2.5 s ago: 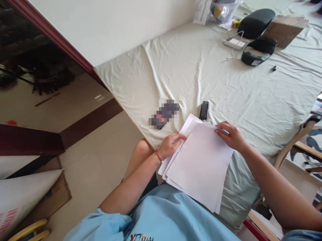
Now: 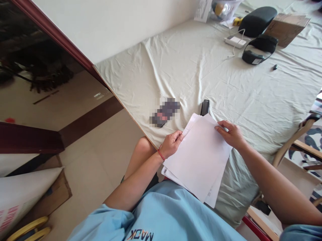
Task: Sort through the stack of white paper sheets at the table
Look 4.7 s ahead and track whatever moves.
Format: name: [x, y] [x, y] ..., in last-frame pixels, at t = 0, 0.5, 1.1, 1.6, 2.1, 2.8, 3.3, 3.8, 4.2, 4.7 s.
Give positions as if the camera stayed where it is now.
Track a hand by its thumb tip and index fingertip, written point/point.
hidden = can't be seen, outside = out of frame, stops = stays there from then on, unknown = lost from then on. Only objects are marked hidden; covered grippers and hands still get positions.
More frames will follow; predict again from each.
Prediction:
left hand: [184, 135]/[183, 139] [183, 135]/[184, 138] [183, 135]/[184, 132] [185, 137]/[185, 138] [183, 136]/[182, 138] [184, 136]/[183, 128] [184, 139]/[187, 130] [183, 137]/[184, 134] stops

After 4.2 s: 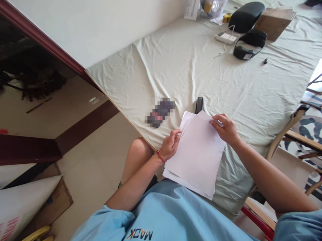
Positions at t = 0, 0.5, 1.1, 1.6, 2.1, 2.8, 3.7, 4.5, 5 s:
stack of white paper sheets: [196, 154] [196, 152] [196, 154] [197, 156] [197, 156] [198, 156] [198, 163] [205, 168] [208, 169]
left hand: [179, 136]/[181, 133] [181, 138]/[182, 133] [181, 138]/[182, 130] [181, 136]/[181, 140] [182, 137]/[180, 140] [182, 137]/[180, 142] [184, 145]/[182, 150] [199, 150]/[197, 148] [205, 149]/[201, 144]
right hand: [211, 121]/[210, 122] [213, 119]/[212, 120] [211, 121]/[209, 120] [210, 122]/[208, 124] [212, 121]/[208, 122] [211, 122]/[207, 123] [206, 127]/[200, 123] [210, 129]/[202, 125] [211, 129]/[205, 126]

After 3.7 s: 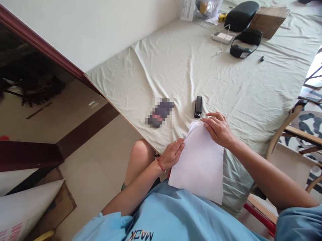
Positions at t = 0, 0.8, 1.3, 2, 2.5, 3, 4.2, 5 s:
stack of white paper sheets: [199, 161] [206, 165] [209, 167] [212, 167] [211, 169] [212, 167] [200, 138] [195, 162]
left hand: [184, 144]/[182, 149] [200, 148]/[198, 147] [205, 147]/[201, 142] [206, 145]/[203, 145] [205, 144]/[202, 145] [206, 147]/[203, 147] [183, 139]/[186, 142] [178, 155]/[182, 160]
right hand: [205, 125]/[199, 122] [210, 127]/[202, 123] [210, 127]/[204, 125] [207, 130]/[201, 125] [205, 132]/[199, 130] [212, 126]/[209, 130] [213, 118]/[210, 122] [211, 124]/[209, 128]

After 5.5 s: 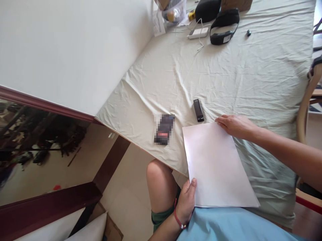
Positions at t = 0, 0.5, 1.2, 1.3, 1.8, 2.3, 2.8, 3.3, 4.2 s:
stack of white paper sheets: [215, 165] [214, 160] [212, 147] [211, 147] [212, 146] [210, 146] [207, 138] [208, 144] [211, 150]
left hand: [195, 177]/[202, 177] [195, 179]/[199, 183] [188, 172]/[188, 182] [188, 172]/[187, 182] [182, 164]/[180, 175] [192, 116]/[185, 111] [187, 120]/[189, 120] [192, 123]/[196, 126] [188, 123]/[187, 120]
right hand: [218, 123]/[217, 126] [220, 118]/[219, 123] [227, 111]/[224, 114] [226, 112]/[224, 114] [228, 110]/[226, 113] [226, 110]/[227, 114] [229, 107]/[232, 111] [226, 110]/[230, 111] [225, 114]/[230, 115]

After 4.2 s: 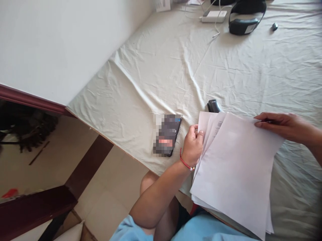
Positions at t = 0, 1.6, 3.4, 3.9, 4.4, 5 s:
stack of white paper sheets: [234, 171] [232, 168] [235, 164] [240, 160] [236, 163] [236, 161]
left hand: [204, 130]/[202, 127] [218, 137]/[209, 128] [200, 126]/[200, 131] [201, 128]/[203, 133] [205, 126]/[202, 137] [202, 127]/[201, 137]

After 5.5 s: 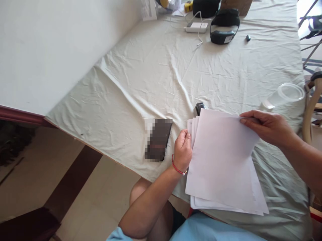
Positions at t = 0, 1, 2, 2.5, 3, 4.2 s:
left hand: [190, 132]/[194, 133] [193, 131]/[193, 142] stops

